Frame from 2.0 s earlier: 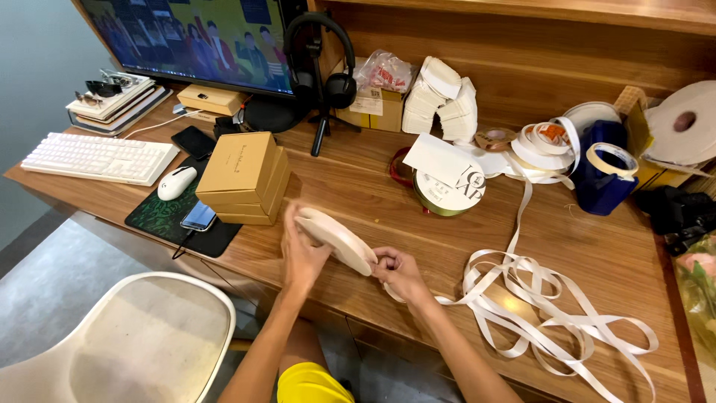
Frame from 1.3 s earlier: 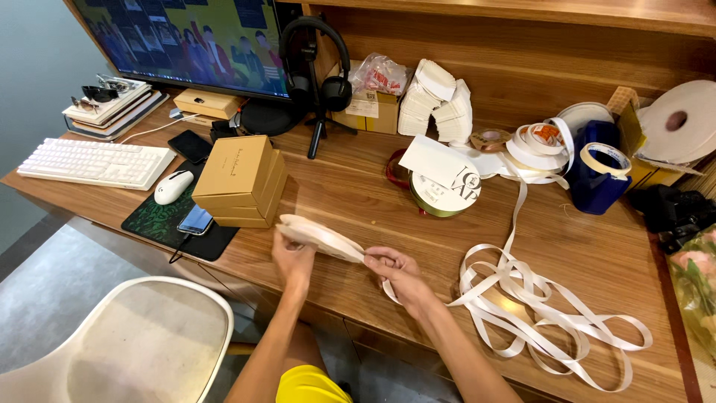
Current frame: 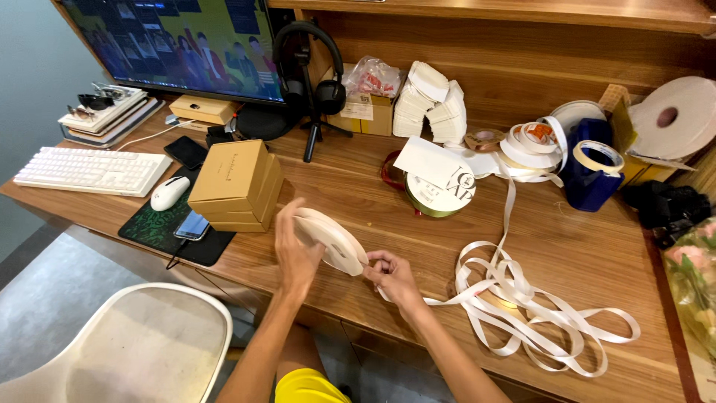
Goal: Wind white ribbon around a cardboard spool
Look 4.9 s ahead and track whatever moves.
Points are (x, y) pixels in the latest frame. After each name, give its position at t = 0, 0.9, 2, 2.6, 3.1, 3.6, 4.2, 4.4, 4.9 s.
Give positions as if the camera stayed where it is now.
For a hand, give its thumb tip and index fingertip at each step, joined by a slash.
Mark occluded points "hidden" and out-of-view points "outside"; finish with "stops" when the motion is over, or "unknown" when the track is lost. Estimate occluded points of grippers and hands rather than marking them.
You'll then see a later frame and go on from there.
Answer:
cardboard ribbon spool: (330, 240) (290, 232) (157, 151) (105, 145) (101, 139) (237, 179) (343, 245) (350, 258) (362, 274)
loose white ribbon: (526, 308) (509, 307) (502, 298) hidden hidden (572, 281) (574, 291) (583, 294) (592, 292)
left hand: (323, 237)/(301, 201) (292, 236)/(265, 222) (160, 159)/(132, 147) (112, 153)/(85, 155) (108, 146)/(71, 156) (229, 192)/(213, 173) (345, 225)/(318, 211) (357, 242)/(334, 226) (370, 248)/(336, 247)
right hand: (359, 269)/(365, 256) (373, 265)/(375, 256) (490, 239)/(483, 229) unknown

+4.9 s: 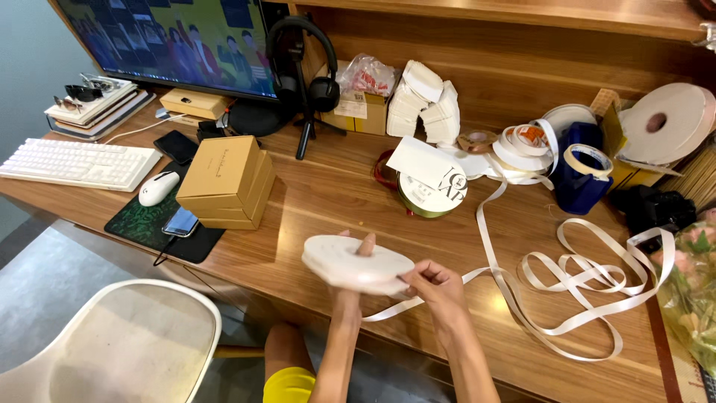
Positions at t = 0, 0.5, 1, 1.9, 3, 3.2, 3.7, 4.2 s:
cardboard ribbon spool: (359, 264) (349, 266) (367, 255) (347, 250) (351, 252) (358, 245) (361, 242) (371, 239)
loose white ribbon: (582, 282) (579, 283) (576, 281) (578, 278) (577, 279) (576, 277) (575, 282) (563, 285)
left hand: (367, 238)/(333, 237) (367, 239)/(371, 250) (374, 246)/(340, 231) (355, 246)/(353, 248) (362, 242)/(349, 238) (358, 249)/(358, 248) (363, 244)/(361, 253) (373, 248)/(370, 254)
right hand: (400, 274)/(404, 277) (386, 276)/(392, 276) (404, 264)/(409, 267) (392, 279)/(393, 278) (393, 287)/(393, 283) (398, 278)/(398, 280) (394, 275)/(401, 287) (386, 267)/(398, 287)

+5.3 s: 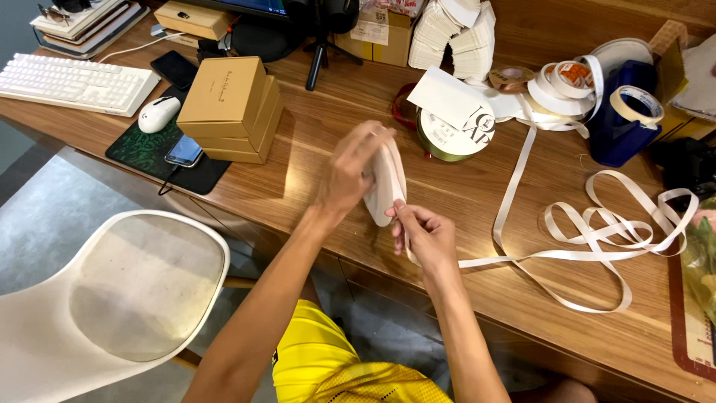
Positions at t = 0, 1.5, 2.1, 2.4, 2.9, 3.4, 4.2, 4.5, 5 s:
cardboard ribbon spool: (386, 179) (372, 174) (392, 184) (392, 179) (377, 175) (368, 175) (371, 177) (366, 169) (370, 170)
loose white ribbon: (593, 237) (605, 234) (608, 239) (607, 238) (603, 238) (601, 238) (595, 242) (590, 239) (589, 239)
left hand: (377, 161)/(393, 132) (366, 165)/(369, 125) (373, 172)/(409, 143) (377, 172)/(397, 137) (374, 175)/(366, 131) (367, 173)/(361, 138) (367, 176)/(371, 120) (361, 159)/(362, 126) (360, 167)/(359, 132)
right hand: (398, 202)/(388, 213) (392, 209)/(376, 225) (402, 207)/(386, 224) (408, 209)/(390, 221) (395, 215)/(376, 228) (391, 212)/(374, 228) stops

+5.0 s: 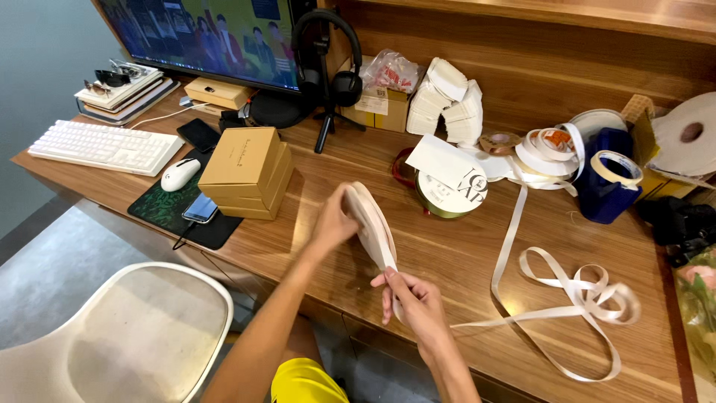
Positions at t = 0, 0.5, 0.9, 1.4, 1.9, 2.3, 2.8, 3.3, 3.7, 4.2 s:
cardboard ribbon spool: (370, 227) (368, 223) (370, 231) (365, 237) (370, 247) (356, 215) (368, 232) (364, 229) (377, 221) (376, 223)
loose white ribbon: (576, 298) (573, 304) (569, 309) (548, 313) (544, 315) (539, 311) (532, 311) (526, 309) (530, 312) (531, 313)
left hand: (361, 225)/(360, 192) (364, 219)/(357, 182) (361, 216)/(371, 187) (356, 228)/(380, 217) (364, 237)/(403, 223) (354, 216)/(337, 181) (366, 228)/(355, 188) (358, 235)/(347, 218) (379, 238)/(382, 234) (391, 228)/(392, 240)
right hand: (388, 270)/(370, 284) (390, 271)/(373, 285) (395, 273)/(380, 289) (399, 272)/(384, 289) (401, 277)/(386, 297) (414, 292)/(397, 308) (408, 274)/(412, 253) (381, 248)/(381, 242) (379, 248)/(386, 255) (388, 252)/(385, 262)

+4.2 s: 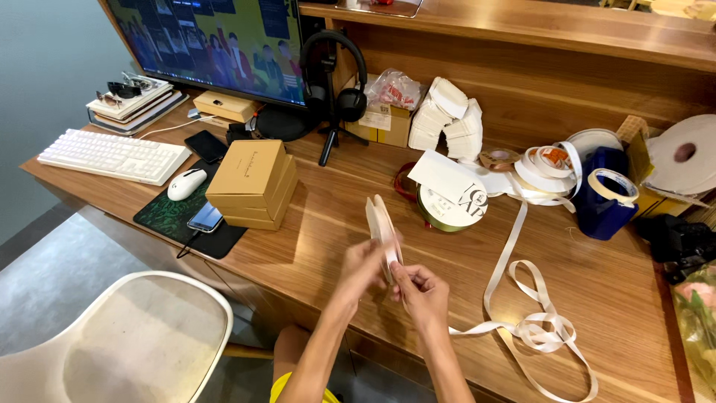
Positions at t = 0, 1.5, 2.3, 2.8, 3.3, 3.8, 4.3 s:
cardboard ribbon spool: (384, 235) (390, 233) (388, 238) (386, 237) (381, 236) (362, 232) (323, 174)
loose white ribbon: (537, 328) (494, 321) (483, 315) (472, 301) (462, 302) (434, 314) (414, 330)
left hand: (399, 240)/(399, 252) (415, 257)/(401, 243) (404, 215)/(397, 230) (404, 218)/(402, 227) (403, 230)/(401, 244) (373, 207)/(376, 222) (327, 137)/(338, 157)
right hand: (394, 264)/(392, 274) (403, 267)/(396, 274) (400, 270)/(396, 277) (397, 270)/(389, 274) (395, 268)/(390, 275) (394, 272)/(397, 273) (420, 279)/(419, 289)

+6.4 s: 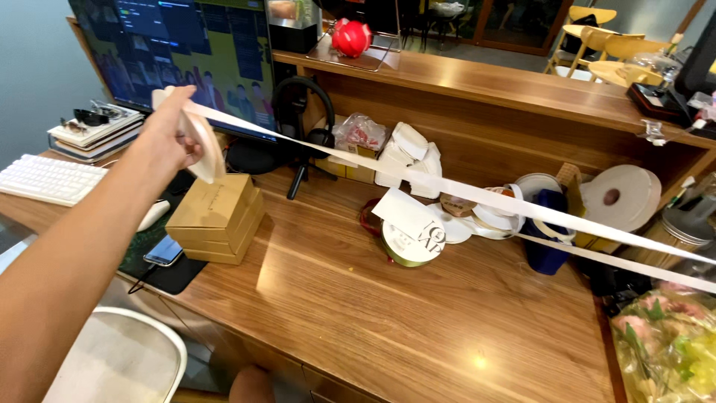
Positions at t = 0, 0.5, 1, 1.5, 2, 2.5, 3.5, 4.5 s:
cardboard ribbon spool: (195, 137) (162, 133) (300, 174) (386, 254) (366, 266) (332, 285) (320, 291) (317, 289)
loose white ribbon: hidden hidden (433, 351) (508, 402) (502, 401) (488, 395) stops
left hand: (196, 89)/(181, 116) (154, 83)/(147, 115) (311, 138)/(308, 147) (409, 221)/(405, 248) (389, 271)/(387, 273) (343, 249)/(347, 282) (329, 258)/(336, 278) (309, 266)/(330, 272)

